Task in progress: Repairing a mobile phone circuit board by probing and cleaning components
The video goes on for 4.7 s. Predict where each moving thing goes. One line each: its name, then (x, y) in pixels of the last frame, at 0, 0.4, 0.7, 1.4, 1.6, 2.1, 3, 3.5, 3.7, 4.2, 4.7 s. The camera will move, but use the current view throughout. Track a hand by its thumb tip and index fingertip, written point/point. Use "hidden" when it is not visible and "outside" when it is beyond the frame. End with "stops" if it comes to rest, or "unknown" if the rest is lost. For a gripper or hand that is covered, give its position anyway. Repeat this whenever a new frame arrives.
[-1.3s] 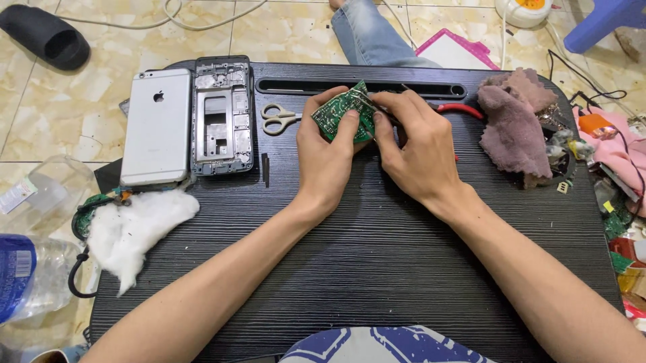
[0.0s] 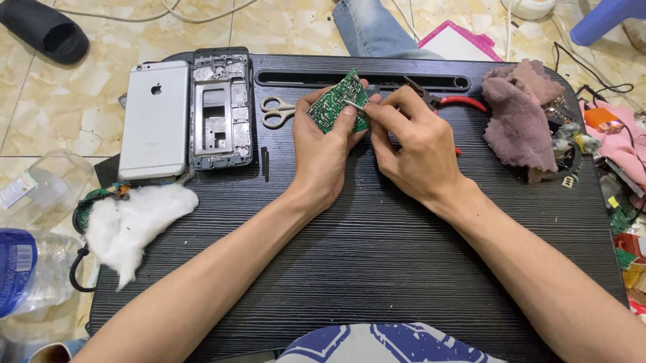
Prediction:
green circuit board: (339, 104) (340, 102) (340, 101) (338, 101) (339, 100) (339, 99) (338, 100) (359, 110) (349, 101) (332, 84) (309, 93)
metal tweezers: (361, 108) (363, 106) (364, 105) (361, 105) (363, 104) (363, 103) (361, 104) (393, 86) (395, 94) (395, 108) (382, 108)
thin metal screwdriver: hidden hidden hidden hidden hidden hidden hidden (384, 146) (384, 146) (384, 146) (350, 122)
left hand: (354, 110)/(333, 90) (354, 107)/(334, 89) (353, 104)/(332, 89) (352, 104)/(331, 90) (352, 104)/(330, 90) (350, 103)/(331, 88) (352, 103)/(333, 89) (369, 112)/(329, 81) (355, 108)/(340, 75) (335, 94)/(336, 71) (309, 87)/(314, 66)
right hand: (374, 116)/(362, 109) (377, 114)/(365, 109) (377, 110)/(368, 108) (376, 115)/(365, 110) (377, 111)/(367, 108) (376, 112)/(369, 106) (376, 112)/(364, 110) (405, 98)/(396, 80) (408, 102)/(397, 88) (400, 115)/(398, 106) (388, 106)/(393, 110)

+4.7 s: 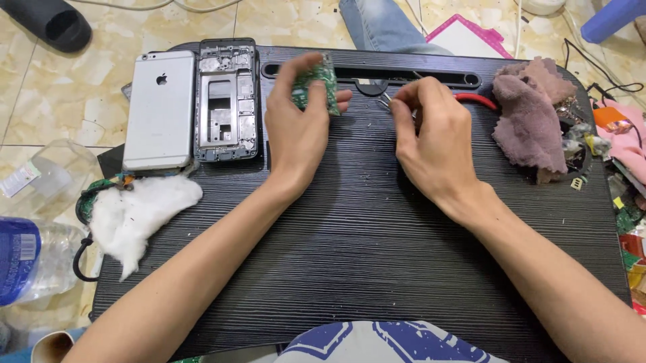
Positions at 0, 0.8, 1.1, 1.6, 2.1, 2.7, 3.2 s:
green circuit board: (317, 86) (291, 65) (292, 70) (226, 38) (279, 53) (290, 60) (277, 40)
metal tweezers: (392, 103) (430, 81) (430, 77) (283, 119) (301, 92) (318, 129) (296, 109)
thin metal screwdriver: (361, 117) (307, 77) (305, 82) (239, 47) (290, 61) (293, 71) (276, 47)
red-handled cutting pliers: (470, 99) (470, 99) (416, 86) (299, 68) (309, 85) (318, 101) (318, 101)
mauve cleaning cloth: (531, 117) (531, 117) (531, 117) (531, 117) (531, 117) (533, 91) (333, 171)
left hand: (318, 80)/(323, 58) (279, 54)/(300, 65) (279, 63)/(297, 70) (200, 36)/(228, 38) (261, 50)/(277, 48) (269, 50)/(287, 49) (262, 33)/(270, 24)
right hand: (398, 101)/(402, 105) (442, 91)/(442, 87) (424, 89)/(435, 81) (296, 114)/(283, 102) (340, 122)/(310, 83) (513, 111)/(507, 77) (324, 211)/(304, 172)

